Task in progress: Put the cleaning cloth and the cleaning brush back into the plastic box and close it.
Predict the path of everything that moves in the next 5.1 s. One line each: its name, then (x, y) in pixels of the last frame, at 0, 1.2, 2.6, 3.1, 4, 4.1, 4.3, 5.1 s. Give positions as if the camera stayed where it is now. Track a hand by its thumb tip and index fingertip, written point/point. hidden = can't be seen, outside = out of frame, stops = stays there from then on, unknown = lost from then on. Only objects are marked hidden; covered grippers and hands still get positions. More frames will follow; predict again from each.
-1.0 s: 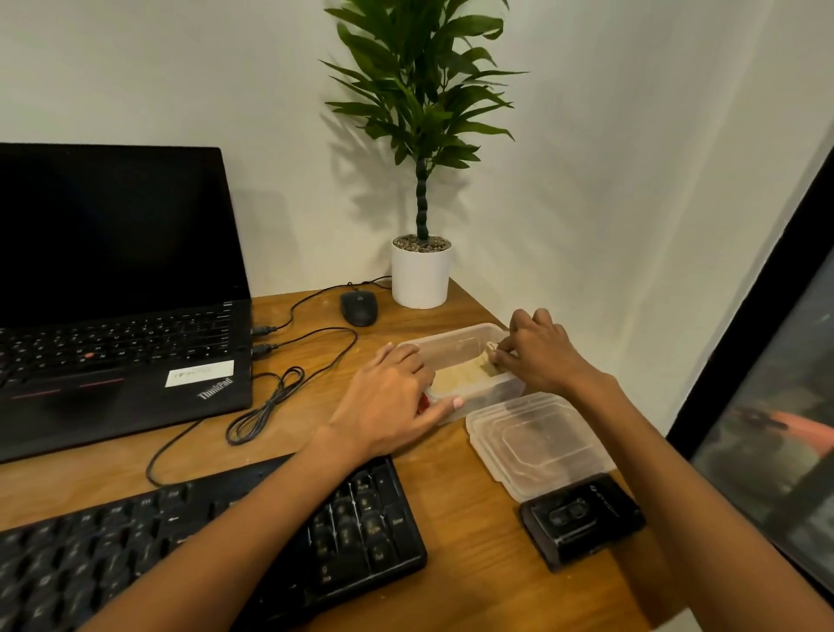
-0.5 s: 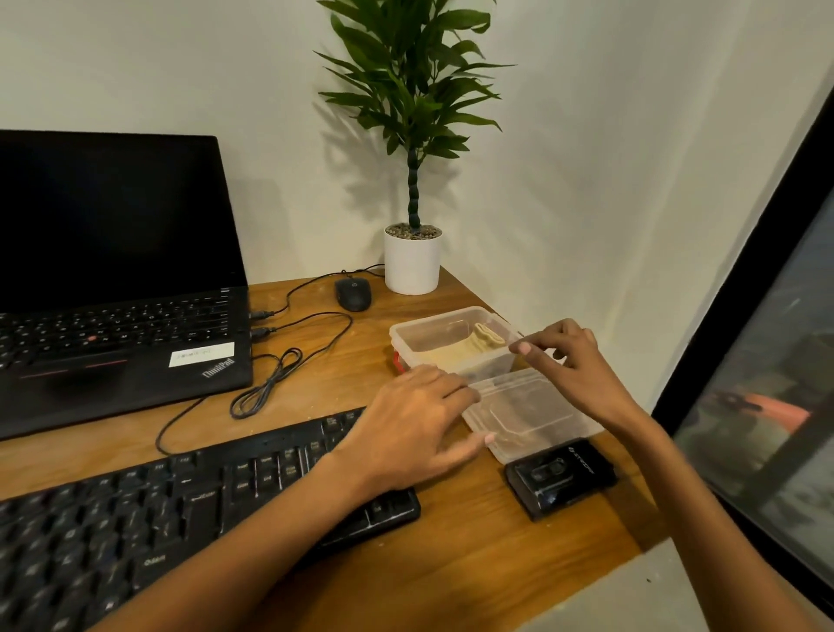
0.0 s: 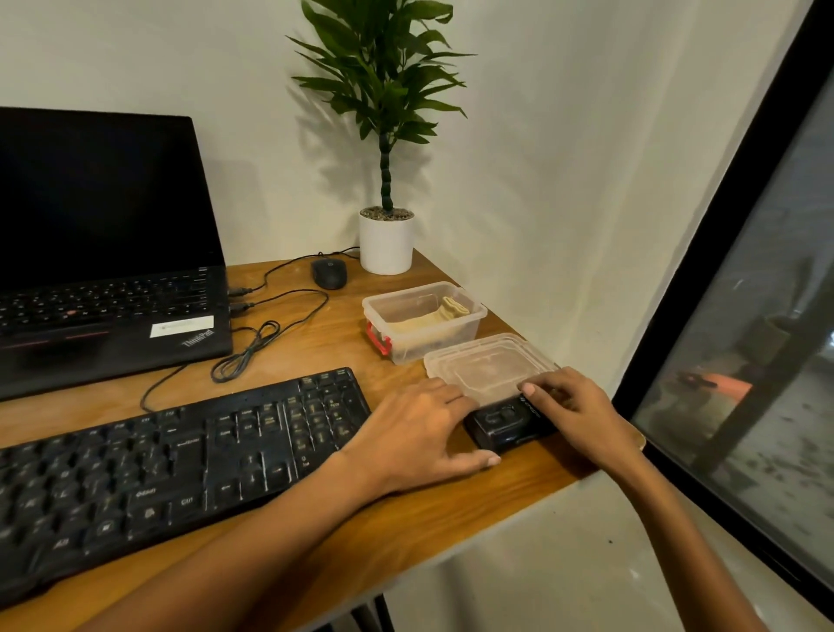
black rectangular cleaning brush: (511, 422) (422, 294) (417, 314) stops
clear plastic lid: (490, 367) (490, 367) (490, 367) (484, 373) (440, 293) (431, 289) (422, 295) (419, 302)
left hand: (503, 451)/(487, 394) (408, 312)/(399, 295) (435, 385)/(456, 363) (440, 381)/(438, 386) (383, 289)/(389, 290) (369, 287)/(378, 293) (363, 293)/(372, 307) (363, 309)/(371, 326)
right hand: (522, 384)/(516, 383) (450, 274)/(435, 268) (490, 314)/(484, 310) (517, 351)/(511, 344) (493, 275)/(499, 255) (482, 270)/(484, 253) (464, 268)/(464, 258) (459, 283)/(459, 278)

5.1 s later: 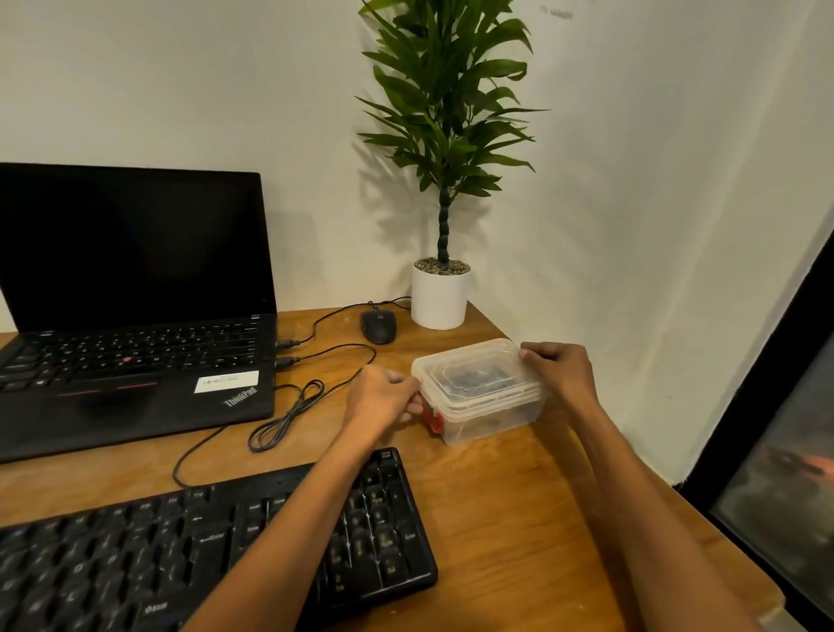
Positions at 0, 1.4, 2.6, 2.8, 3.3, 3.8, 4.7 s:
left hand: (415, 378)/(422, 398) (420, 378)/(414, 397) (425, 376)/(409, 376) (419, 378)/(406, 383) (355, 407)/(347, 361) (120, 525)/(108, 445) outside/(33, 525)
right hand: (522, 351)/(522, 344) (526, 353)/(513, 370) (524, 354)/(524, 353) (524, 355)/(525, 354) (476, 354)/(486, 337) (261, 439)/(289, 395) (147, 569)/(196, 488)

